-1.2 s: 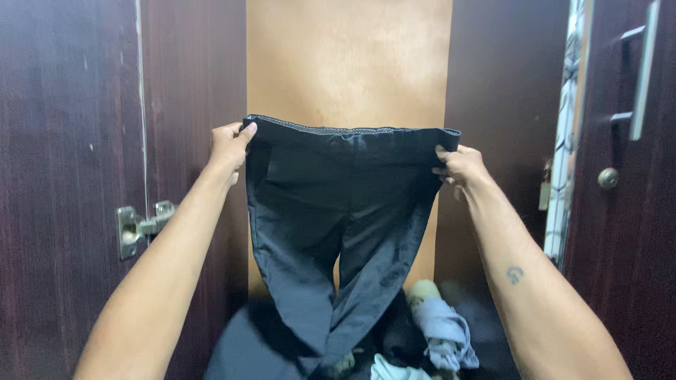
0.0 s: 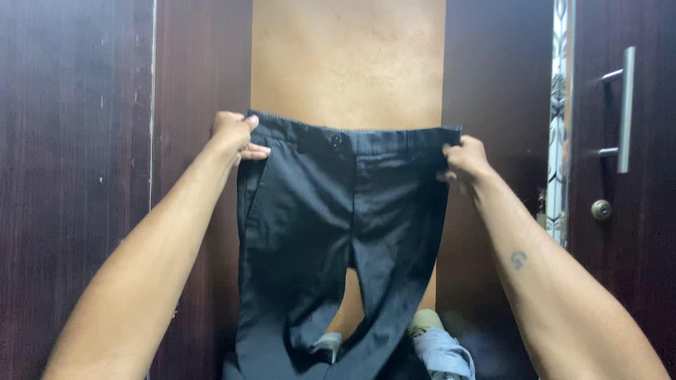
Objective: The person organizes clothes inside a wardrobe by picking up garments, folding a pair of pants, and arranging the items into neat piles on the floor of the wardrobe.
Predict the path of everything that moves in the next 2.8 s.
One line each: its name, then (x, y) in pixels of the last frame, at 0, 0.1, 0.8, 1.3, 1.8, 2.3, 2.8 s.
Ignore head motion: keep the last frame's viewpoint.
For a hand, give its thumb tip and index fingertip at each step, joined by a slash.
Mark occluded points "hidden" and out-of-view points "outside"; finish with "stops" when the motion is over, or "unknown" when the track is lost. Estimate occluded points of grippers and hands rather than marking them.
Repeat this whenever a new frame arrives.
dark gray trousers: (349, 234) (348, 239) (338, 145) (350, 233) (344, 312) outside outside
left hand: (253, 115)/(251, 122) (260, 112)/(253, 120) (239, 23)/(247, 40) (256, 97)/(249, 111) (251, 202)/(245, 213) (246, 299)/(242, 295) (257, 375)/(232, 372)
right hand: (443, 143)/(439, 144) (449, 150)/(450, 152) (457, 84)/(456, 67) (446, 124)/(451, 138) (431, 213)/(433, 223) (424, 319)/(434, 319) (417, 378)/outside

